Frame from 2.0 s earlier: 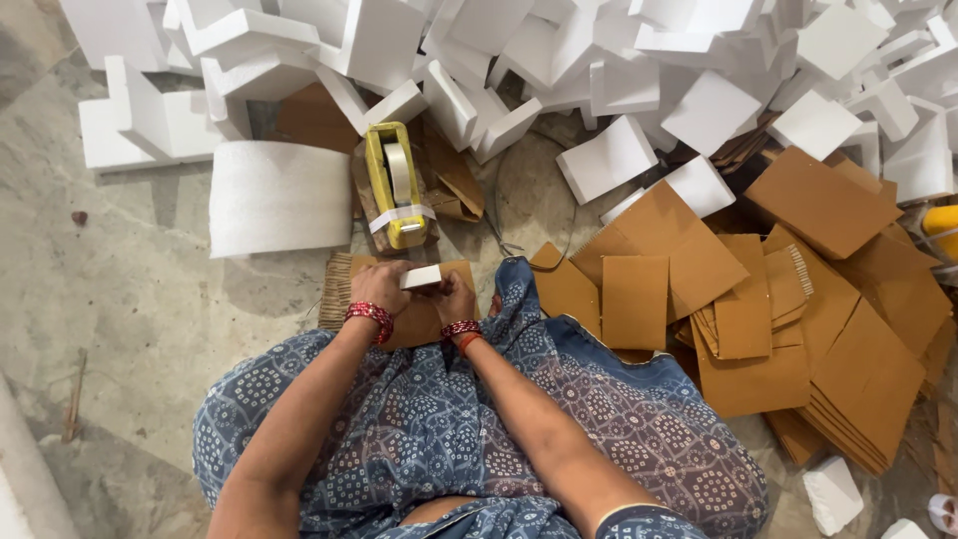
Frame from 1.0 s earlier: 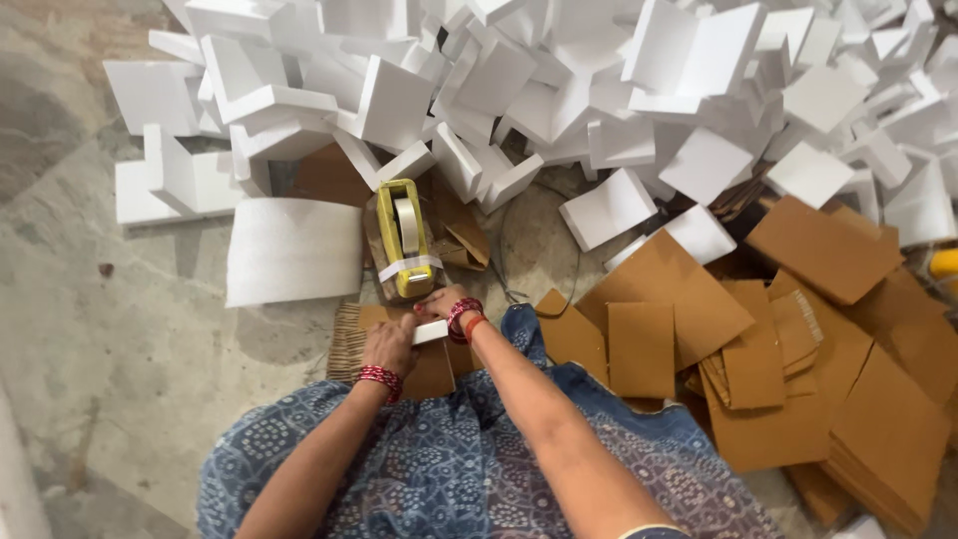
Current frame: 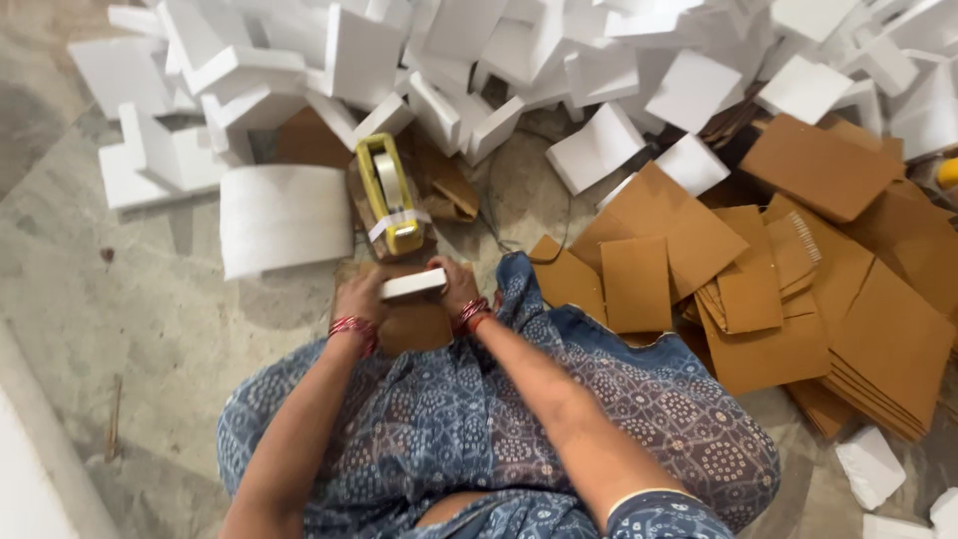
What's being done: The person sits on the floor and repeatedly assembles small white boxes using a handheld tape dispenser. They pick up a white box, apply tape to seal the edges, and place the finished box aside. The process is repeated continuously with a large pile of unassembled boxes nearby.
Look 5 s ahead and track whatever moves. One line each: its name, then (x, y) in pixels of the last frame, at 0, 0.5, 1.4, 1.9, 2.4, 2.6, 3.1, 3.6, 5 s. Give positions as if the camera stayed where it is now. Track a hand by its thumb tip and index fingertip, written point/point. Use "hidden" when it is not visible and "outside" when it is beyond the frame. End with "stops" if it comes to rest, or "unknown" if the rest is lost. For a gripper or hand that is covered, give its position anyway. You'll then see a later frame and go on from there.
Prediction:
white foam corner piece covered with cardboard: (413, 302) (449, 306) (436, 304) (440, 292) (436, 288) (442, 310) (443, 315) (443, 308) (452, 268)
left hand: (386, 299)/(389, 280) (420, 294)/(416, 274) (425, 291)/(412, 270) (422, 289)/(415, 268) (421, 293)/(416, 272) (414, 290)/(414, 274) (428, 298)/(420, 287) (411, 293)/(404, 274) (427, 270)/(410, 251)
right hand: (432, 289)/(429, 272) (460, 292)/(463, 271) (401, 221)/(411, 226) (430, 311)/(433, 312) (426, 302)/(428, 300) (433, 291)/(434, 294) (404, 246)/(410, 254) (422, 272)/(433, 267) (474, 264)/(487, 262)

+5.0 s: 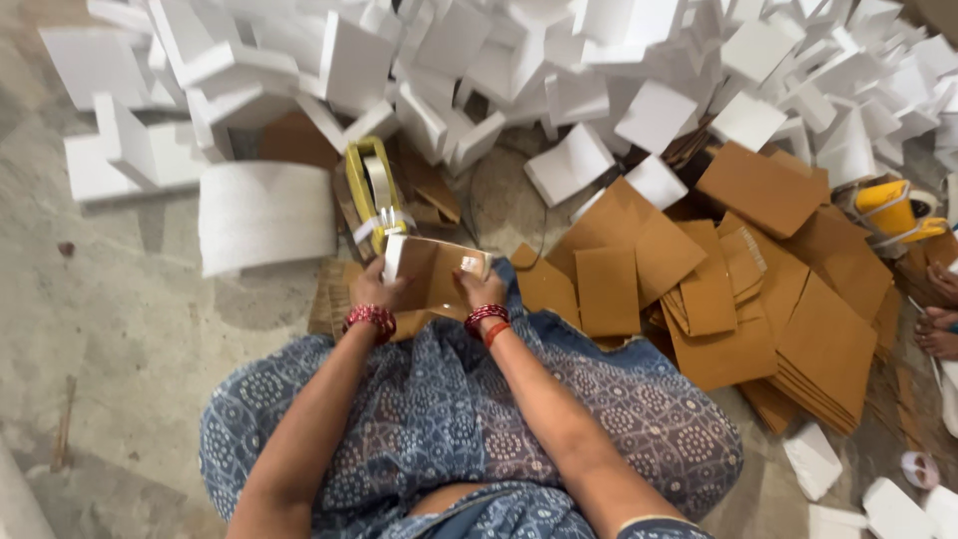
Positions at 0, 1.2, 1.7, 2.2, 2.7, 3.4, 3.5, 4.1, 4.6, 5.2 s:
white foam corner piece covered with cardboard: (433, 274) (402, 302) (392, 299) (395, 302) (392, 299) (396, 300) (397, 318) (398, 310) (409, 310) (403, 302)
left hand: (409, 275)/(392, 257) (385, 293)/(393, 272) (375, 292)/(386, 271) (373, 296)/(387, 273) (369, 300)/(380, 276) (374, 305)/(377, 281) (377, 305)/(381, 285) (375, 301)/(378, 279) (391, 299)/(380, 276) (391, 291)/(382, 272)
right hand: (453, 271)/(465, 270) (386, 225)/(395, 232) (421, 303)/(421, 305) (412, 298)/(419, 291) (401, 249)/(401, 250) (395, 290)/(404, 288) (403, 299)/(410, 294) (400, 298)/(409, 271) (447, 271)/(432, 256) (393, 257)/(392, 261)

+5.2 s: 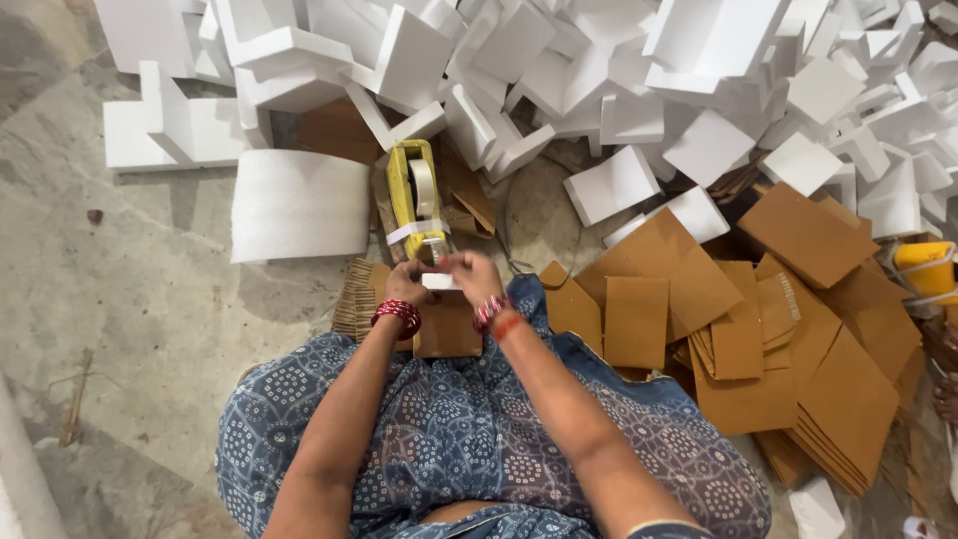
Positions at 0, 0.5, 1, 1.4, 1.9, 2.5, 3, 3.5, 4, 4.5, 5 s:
right hand: (443, 265)/(441, 268) (439, 321)/(439, 323) (440, 308)/(434, 305) (447, 280)/(447, 283) (432, 256)/(433, 261) (441, 281)/(456, 277) (434, 296)/(434, 276) (489, 326)/(486, 287) (433, 225)/(438, 234) (459, 322)/(457, 322) (440, 315)/(443, 300)

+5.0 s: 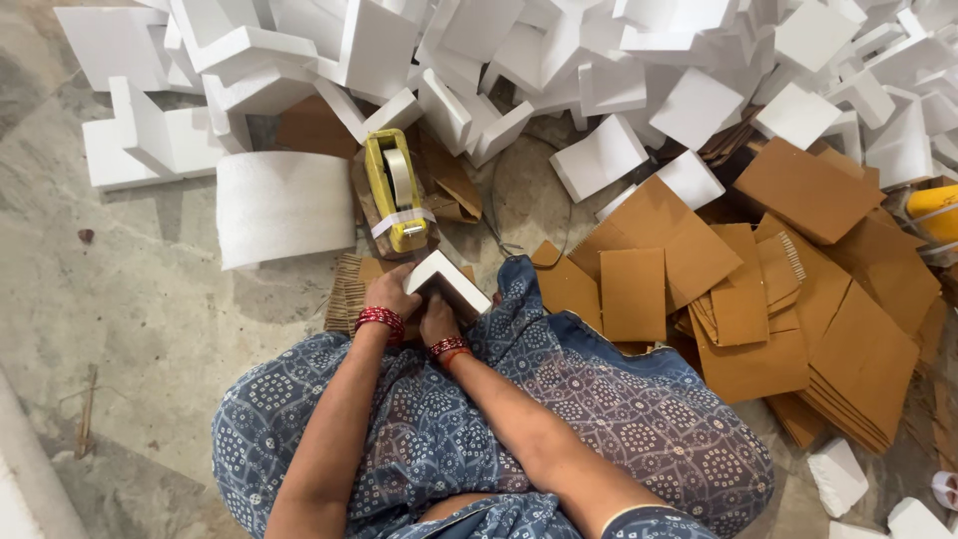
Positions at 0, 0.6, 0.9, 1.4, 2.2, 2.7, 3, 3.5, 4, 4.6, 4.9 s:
white foam corner piece covered with cardboard: (446, 287) (450, 307) (457, 315) (445, 310) (469, 310) (450, 281) (476, 298) hidden hidden hidden hidden
curved white foam sheet: (286, 208) (286, 208) (286, 208) (286, 208) (286, 208) (286, 208) (286, 208) (286, 208) (236, 226) (160, 328) (114, 390)
left hand: (415, 293)/(414, 261) (414, 303)/(419, 278) (422, 322)/(423, 294) (433, 323)/(442, 303) (440, 316)/(435, 294) (423, 306)/(419, 290) (439, 312)/(439, 298) (356, 264)/(349, 266) (245, 265)/(207, 238) (345, 164)/(332, 150) (366, 126)/(352, 117)
right hand: (428, 302)/(430, 286) (433, 252)/(432, 250) (419, 249)/(422, 256) (436, 287)/(443, 282) (510, 263)/(517, 246) (488, 340)/(470, 314) (521, 315)/(524, 281) (675, 253)/(686, 212) (629, 326)/(622, 313) (585, 359)/(576, 348) (577, 360)/(567, 346)

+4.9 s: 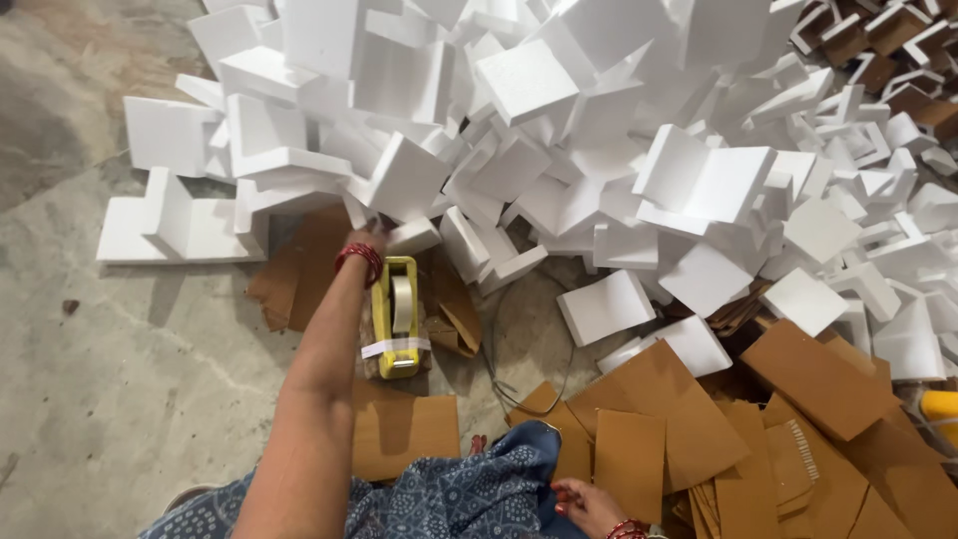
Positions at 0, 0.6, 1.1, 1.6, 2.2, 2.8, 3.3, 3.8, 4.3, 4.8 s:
white foam corner piece: (389, 231) (345, 239) (273, 241) (437, 401) (516, 406) (427, 426) (378, 437) stops
folded brown cardboard strip: (407, 430) (407, 430) (407, 430) (407, 430) (407, 430) (407, 430) (407, 430) (407, 430) (353, 390) (368, 397)
stack of brown cardboard strips: (395, 433) (395, 433) (395, 433) (395, 433) (395, 433) (363, 396) (343, 381) (346, 377) (334, 379) (334, 379)
left hand: (390, 223)/(380, 212) (326, 237)/(342, 207) (280, 268)/(274, 255) (405, 440)/(426, 439) (347, 414)/(351, 390) (351, 398)/(348, 385) (315, 373)/(319, 365) (320, 373)/(326, 366) (350, 390)/(352, 383) (374, 432)/(368, 394)
right hand: (561, 504)/(553, 483) (554, 513)/(549, 491) (558, 500)/(547, 481) (552, 421)/(558, 381) (555, 414)/(571, 390) (462, 387)/(436, 390) (417, 392)/(393, 400) (412, 394)/(387, 399) (401, 394)/(376, 387) (385, 404)/(387, 366)

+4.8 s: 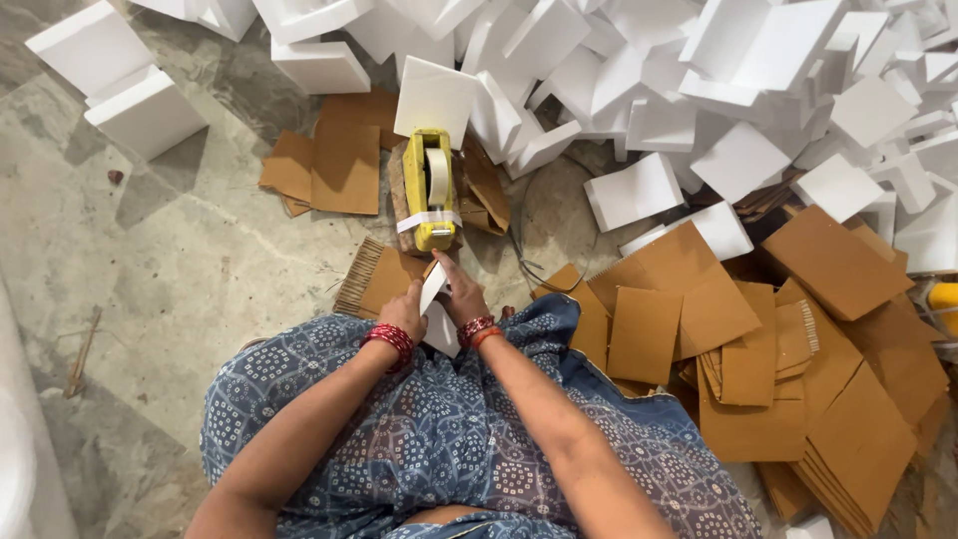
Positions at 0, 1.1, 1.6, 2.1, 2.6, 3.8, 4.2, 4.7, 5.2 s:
white foam corner piece: (437, 307) (454, 314) (572, 374) (503, 336) (425, 294) (439, 322) (423, 310) (415, 293) (413, 284)
folded brown cardboard strip: (427, 277) hidden outside outside (375, 207) hidden hidden hidden hidden
flat brown cardboard sheet: hidden hidden hidden hidden hidden hidden hidden (621, 508) (644, 521)
left hand: (426, 316)/(418, 283) (465, 379)/(469, 363) (529, 411)/(539, 384) (448, 389)/(432, 374) (462, 373)/(454, 365) (431, 290)/(439, 274) (403, 283)/(403, 269) (401, 277)/(393, 254) (398, 272)/(392, 251)
right hand: (437, 289)/(439, 253) (476, 300)/(484, 283) (633, 361)/(646, 345) (543, 327)/(545, 287) (451, 279)/(458, 259) (454, 294)/(459, 275) (618, 301)/(618, 290) (645, 490)/(677, 492) (669, 516)/(674, 505)

